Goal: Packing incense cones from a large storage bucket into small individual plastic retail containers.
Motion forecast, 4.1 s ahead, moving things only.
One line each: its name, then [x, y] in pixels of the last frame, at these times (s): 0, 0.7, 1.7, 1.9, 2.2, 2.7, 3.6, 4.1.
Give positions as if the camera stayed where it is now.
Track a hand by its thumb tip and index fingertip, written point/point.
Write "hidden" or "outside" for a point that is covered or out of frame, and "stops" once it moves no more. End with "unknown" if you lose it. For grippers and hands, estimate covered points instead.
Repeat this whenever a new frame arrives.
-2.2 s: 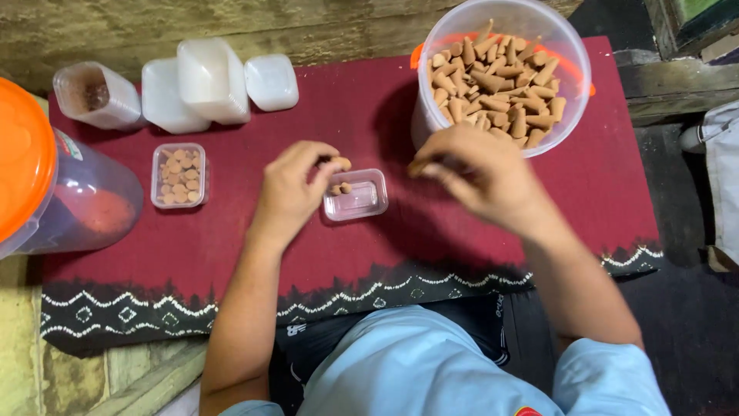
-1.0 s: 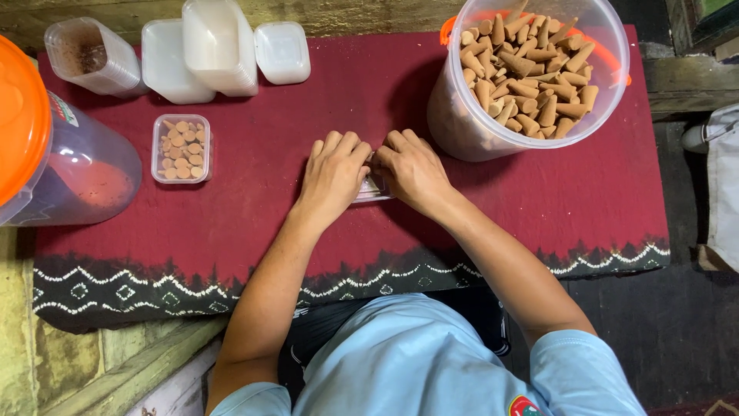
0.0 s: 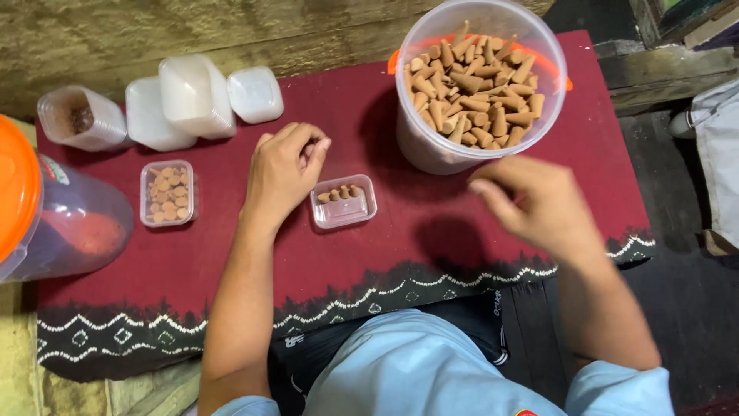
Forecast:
small brown incense cone: hidden hidden hidden hidden hidden hidden [439, 60] [421, 42]
left hand: [328, 143]/[323, 145] [474, 55]/[465, 50] [442, 25]/[455, 34] [462, 44]/[466, 41] [458, 77]/[458, 72] [451, 63]/[458, 40] [440, 65]/[455, 40] [414, 43]/[413, 31]
right hand: [477, 186]/[474, 184] [526, 35]/[526, 4] [536, 30]/[528, 6] [533, 30]/[528, 6] [531, 32]/[531, 3] [514, 52]/[501, 40] [467, 53]/[469, 44] [474, 39]/[479, 48]

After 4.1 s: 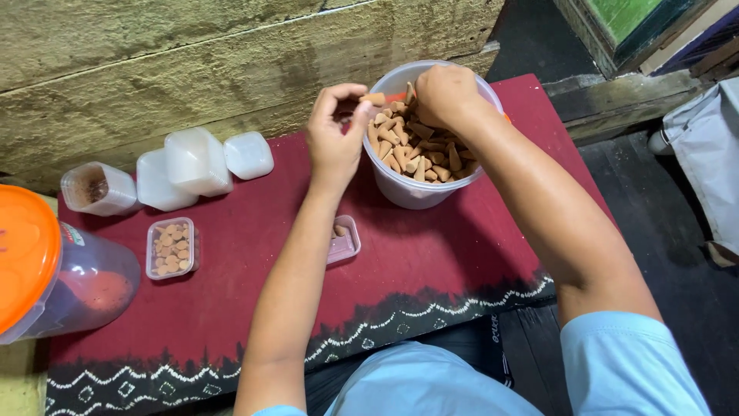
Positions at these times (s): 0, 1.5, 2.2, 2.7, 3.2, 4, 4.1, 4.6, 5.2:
small brown incense cone: [373, 99] hidden hidden [316, 248] stops
left hand: [366, 101]/[363, 92] [315, 256]/[309, 251] [315, 252]/[309, 246] [306, 243]/[296, 245] [317, 184]/[332, 176] [399, 165]/[403, 161] [404, 160]/[405, 153] [417, 134]/[415, 133] [412, 128]/[417, 121]
right hand: [431, 90]/[438, 96] [331, 249]/[332, 242] [326, 247]/[330, 240] [331, 244]/[340, 239] [383, 228]/[376, 222] [398, 219]/[391, 218] [397, 218]/[390, 217] [398, 219]/[391, 219] [396, 222]/[389, 225]

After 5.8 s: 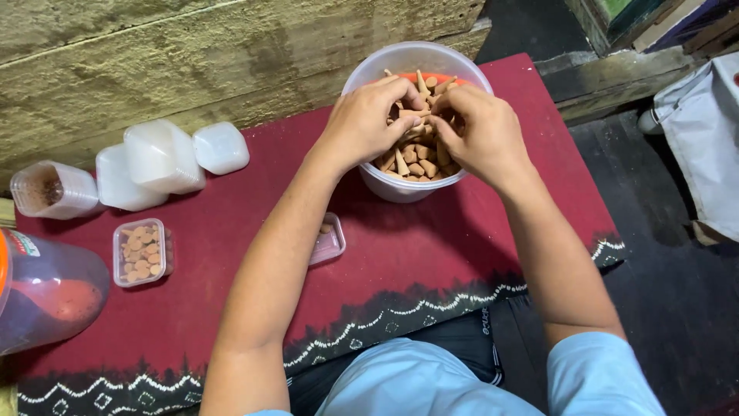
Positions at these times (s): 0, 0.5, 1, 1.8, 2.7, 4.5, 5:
slender tan incense cone: [416, 113] [416, 118] [418, 122] [392, 82] [292, 229] [318, 239] [318, 239]
left hand: [419, 117]/[417, 108] [418, 122]/[418, 113] [417, 127]/[416, 118] [400, 83]/[404, 71] [293, 231]/[292, 227] [313, 156]/[314, 161] [368, 128]/[376, 140]
right hand: [436, 122]/[440, 114] [434, 120]/[435, 113] [436, 125]/[445, 126] [443, 121]/[444, 65] [451, 116]/[437, 108] unknown

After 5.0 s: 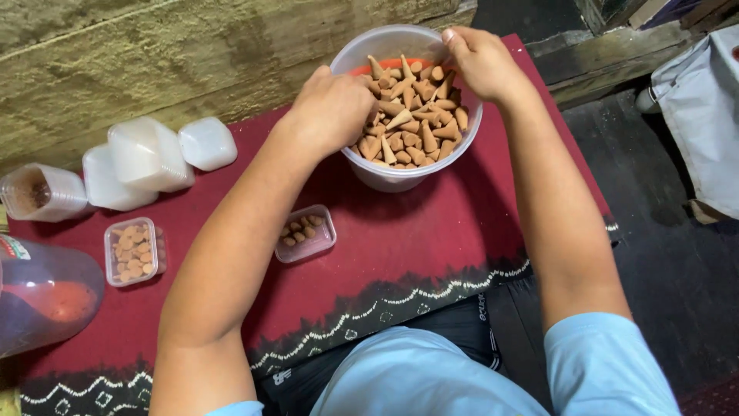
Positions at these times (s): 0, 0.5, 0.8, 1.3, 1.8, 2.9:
small brown incense cone: hidden hidden hidden hidden [393, 91] [317, 228]
left hand: [354, 116]/[363, 128] [398, 130]/[412, 111] [371, 89]/[403, 73] [404, 142]/[409, 123] [375, 106]/[403, 84] [316, 236]/[321, 226]

